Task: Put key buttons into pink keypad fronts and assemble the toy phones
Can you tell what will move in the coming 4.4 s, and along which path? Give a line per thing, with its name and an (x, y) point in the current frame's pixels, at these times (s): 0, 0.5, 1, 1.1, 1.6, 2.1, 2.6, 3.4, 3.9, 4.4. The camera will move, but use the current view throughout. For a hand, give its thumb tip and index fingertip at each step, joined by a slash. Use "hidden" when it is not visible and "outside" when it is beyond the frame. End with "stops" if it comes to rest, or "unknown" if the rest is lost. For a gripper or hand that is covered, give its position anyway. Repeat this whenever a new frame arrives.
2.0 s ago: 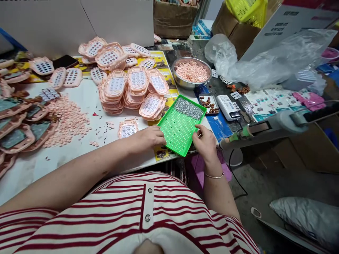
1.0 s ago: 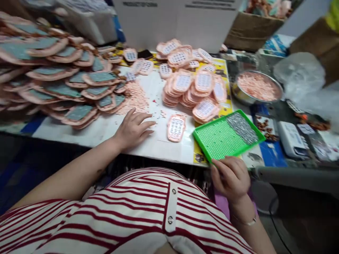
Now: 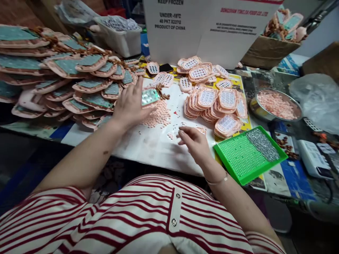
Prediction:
pink keypad front: (201, 131) (201, 131) (196, 139) (196, 140) (191, 143) (190, 147) (194, 150) (197, 157) (189, 156) (191, 144)
pink phone back with antlers: (150, 97) (164, 147) (162, 141) (165, 140) (176, 144) (175, 144) (178, 145) (186, 151) (180, 149) (186, 141)
left hand: (157, 107)/(143, 78) (157, 131)/(174, 138) (155, 124)/(172, 130) (157, 125)/(173, 131) (174, 131)/(181, 135) (172, 131)/(181, 136) (185, 140)/(185, 140) (188, 146)/(191, 137) (187, 157)/(185, 145) (193, 139)/(190, 130)
right hand: (178, 132)/(177, 131) (176, 145)/(174, 145) (190, 148)/(202, 137) (189, 147)/(201, 135) (197, 142)/(200, 135) (193, 148)/(187, 141) (194, 152)/(188, 135) (188, 162)/(179, 143) (186, 161)/(181, 150) (190, 150)/(186, 146)

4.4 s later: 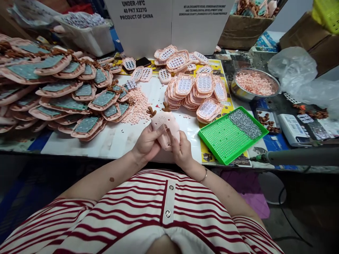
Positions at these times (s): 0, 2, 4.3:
pink keypad front: (166, 129) (197, 159) (195, 160)
pink phone back with antlers: (165, 128) (192, 158) (192, 160)
gray electric screwdriver: (303, 157) hidden (319, 174)
left hand: (168, 124)/(168, 117) (199, 158)/(199, 151) (200, 159)/(200, 152)

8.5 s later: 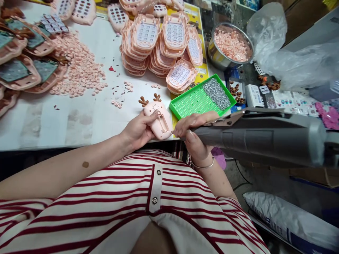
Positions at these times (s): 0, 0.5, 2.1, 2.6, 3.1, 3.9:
pink keypad front: (159, 120) (157, 119) (157, 114) (158, 109) (161, 135) (146, 129)
pink phone back with antlers: (159, 120) (157, 119) (157, 114) (158, 108) (161, 134) (146, 126)
gray electric screwdriver: (276, 140) (282, 137) hidden (281, 161) (336, 140) (336, 140)
left hand: (161, 111)/(161, 106) (157, 110)/(158, 105) (157, 106)/(154, 104) (166, 117)/(158, 108) (163, 137)/(170, 128) (137, 131)/(142, 117)

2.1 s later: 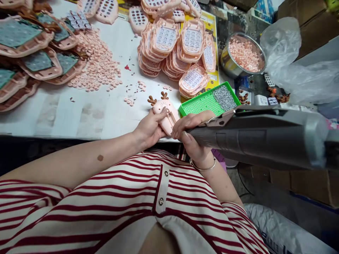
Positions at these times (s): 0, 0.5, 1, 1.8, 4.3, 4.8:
pink keypad front: (166, 116) (169, 112) (172, 138) (158, 130) hidden hidden
pink phone back with antlers: (166, 116) (169, 111) (172, 136) (158, 127) hidden hidden
gray electric screwdriver: hidden (305, 180) (281, 117) stops
pink phone back with antlers: hidden hidden hidden hidden (25, 4) (89, 101)
left hand: (168, 108)/(164, 106) (177, 120)/(169, 111) (173, 140)/(180, 131) (149, 131)/(154, 118) (80, 139)/(89, 143) (63, 76)/(97, 73)

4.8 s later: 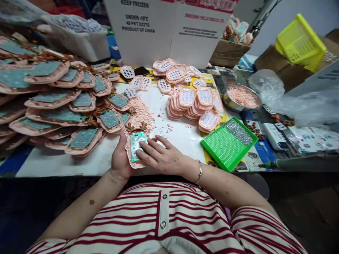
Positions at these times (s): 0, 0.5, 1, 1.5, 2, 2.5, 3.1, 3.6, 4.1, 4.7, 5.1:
pink phone back with antlers: (138, 147) (150, 149) (150, 148) (155, 145) (154, 147) (155, 147) (162, 144) (161, 146) (164, 147) (165, 154) (175, 156)
pink keypad front: (204, 97) (204, 98) (207, 94) (166, 138) (168, 143) (174, 141) (169, 145) (169, 148) (171, 147) (169, 157) (178, 159)
left hand: (122, 132)/(142, 127) (136, 133)/(159, 134) (138, 133)/(159, 133) (141, 127)/(159, 127) (134, 127)/(162, 131) (150, 131)/(157, 131) (169, 142)/(165, 135) (165, 144)/(165, 136) unknown
right hand: (147, 167)/(136, 158) (211, 94)/(212, 95) (217, 85)/(214, 91) (165, 136)/(167, 136) (170, 148)/(166, 135) (177, 143)/(168, 134) (162, 160)/(163, 135) (162, 162)/(164, 137) (167, 163)/(164, 140) (171, 158)/(164, 147) (181, 154)/(173, 148)

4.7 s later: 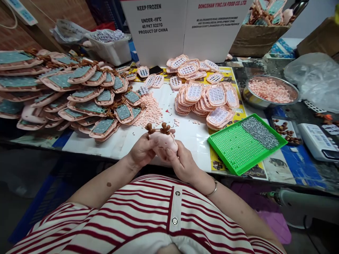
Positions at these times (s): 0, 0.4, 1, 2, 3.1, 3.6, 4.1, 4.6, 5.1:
pink phone back with antlers: (163, 144) (172, 147) (181, 134) (170, 144) (167, 141) (168, 141) (173, 126) (156, 126) (155, 126)
pink keypad front: (164, 146) (172, 149) (182, 137) (170, 146) (167, 143) (168, 143) (173, 127) (156, 125) (155, 126)
left hand: (163, 137)/(170, 131) (172, 142)/(173, 134) (177, 145)/(179, 128) (171, 145)/(174, 143) (160, 144)/(163, 136) (164, 145)/(165, 136) (168, 119)/(177, 122) (139, 110)/(161, 112) (131, 111)/(161, 112)
right hand: (167, 149)/(164, 139) (178, 145)/(173, 140) (193, 130)/(190, 122) (178, 141)/(176, 143) (172, 144)/(175, 138) (174, 144)/(176, 140) unknown

